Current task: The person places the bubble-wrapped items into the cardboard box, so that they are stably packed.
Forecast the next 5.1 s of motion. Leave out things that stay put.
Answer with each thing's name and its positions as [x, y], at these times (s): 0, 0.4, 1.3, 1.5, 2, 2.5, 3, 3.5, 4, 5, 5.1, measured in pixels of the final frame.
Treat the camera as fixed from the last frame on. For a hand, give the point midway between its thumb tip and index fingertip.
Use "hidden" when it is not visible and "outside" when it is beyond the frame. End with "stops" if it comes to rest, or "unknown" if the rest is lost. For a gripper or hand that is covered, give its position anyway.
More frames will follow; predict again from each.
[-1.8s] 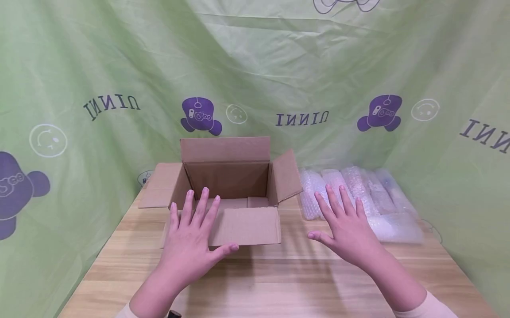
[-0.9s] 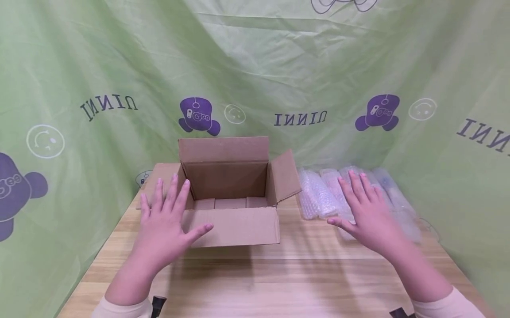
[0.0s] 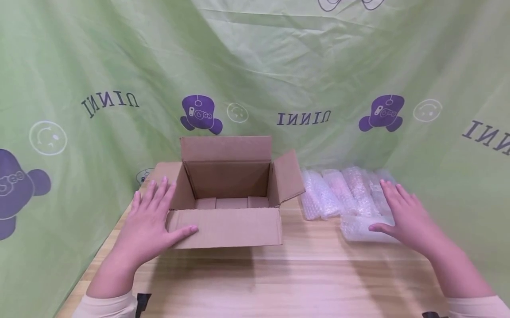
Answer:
bubble-wrapped white roll: [379, 229] [379, 229] [379, 229] [378, 229] [374, 209] [355, 177] [321, 147] [277, 125] [239, 128] [231, 164] [230, 168]
right hand: [379, 205] [379, 217] [376, 228] [377, 227] [375, 206] [357, 176] [325, 148] [282, 126] [244, 129] [227, 163] [225, 166]

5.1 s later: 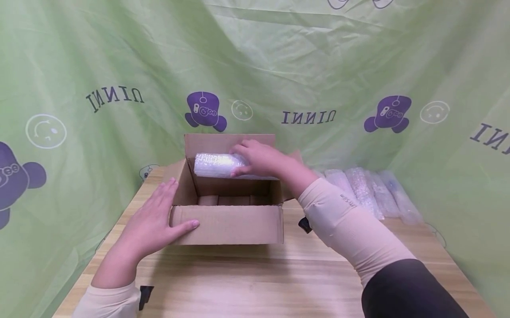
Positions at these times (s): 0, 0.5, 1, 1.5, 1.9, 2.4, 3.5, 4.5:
bubble-wrapped white roll: [234, 166] [232, 174] [234, 190] [234, 201] stops
bubble-wrapped slim pink item: [313, 197] [313, 197] [313, 197] [313, 197] [313, 197] [313, 197] [311, 195] [322, 178]
right hand: [230, 164] [228, 173] [228, 173] [248, 150] [282, 134] [315, 142] [314, 190] [328, 175]

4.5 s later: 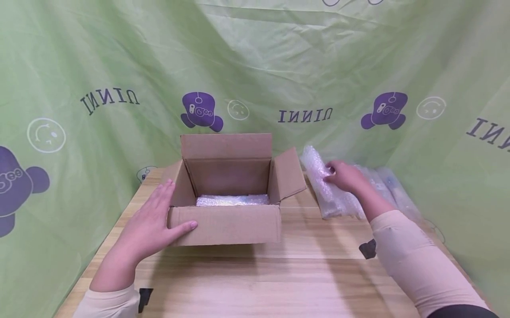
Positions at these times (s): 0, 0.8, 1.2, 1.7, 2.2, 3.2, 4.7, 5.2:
bubble-wrapped slim pink item: [320, 177] [317, 139] [295, 123] [261, 129] [238, 151] [238, 189] stops
right hand: [326, 173] [328, 140] [307, 125] [273, 130] [248, 148] [244, 167] [317, 161] [317, 185]

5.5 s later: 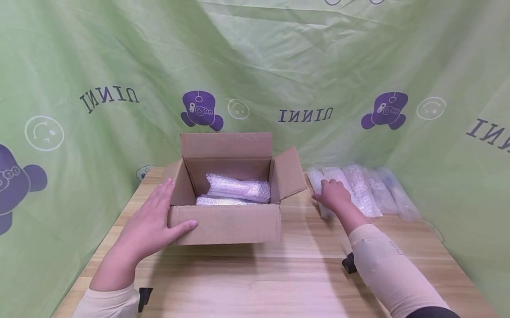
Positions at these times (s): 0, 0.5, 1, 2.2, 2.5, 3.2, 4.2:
bubble-wrapped pale yellowish item: [324, 192] [324, 192] [330, 184] [304, 136] [277, 135] [236, 176] hidden
right hand: [320, 191] [324, 192] [328, 177] [305, 134] [282, 136] [245, 175] [249, 172]

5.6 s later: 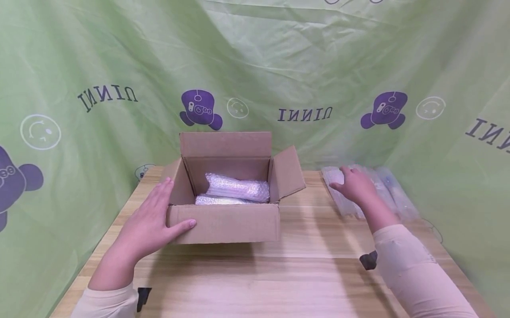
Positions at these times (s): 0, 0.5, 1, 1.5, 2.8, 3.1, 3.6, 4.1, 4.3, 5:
bubble-wrapped wide pink item: [340, 192] [340, 190] [339, 190] [338, 191] [329, 151] [315, 140] [279, 137] [244, 158] [235, 168] [233, 197]
right hand: [337, 176] [341, 190] [340, 195] [346, 191] [337, 151] [328, 143] [298, 142] [265, 159] [256, 169] [255, 180]

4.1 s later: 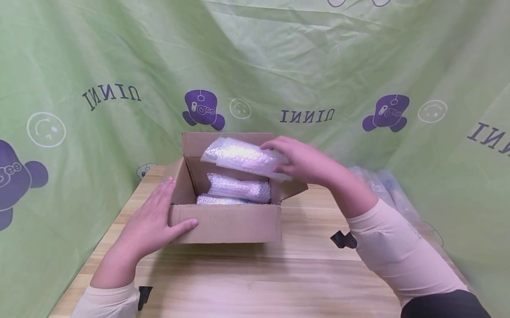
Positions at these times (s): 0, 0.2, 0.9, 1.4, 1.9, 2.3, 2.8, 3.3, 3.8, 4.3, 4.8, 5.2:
bubble-wrapped wide pink item: [246, 158] [237, 168] [234, 197] stops
bubble-wrapped pale pink item: [361, 179] [361, 179] [361, 179] [361, 179] [361, 179] [361, 179] [359, 191] [358, 190] [355, 189] [349, 177] [339, 160] [323, 148]
right hand: [267, 160] [258, 170] [257, 181] [299, 145] [343, 152] [353, 176] [360, 194] [363, 197] [366, 193] [360, 181] [353, 165] [345, 150]

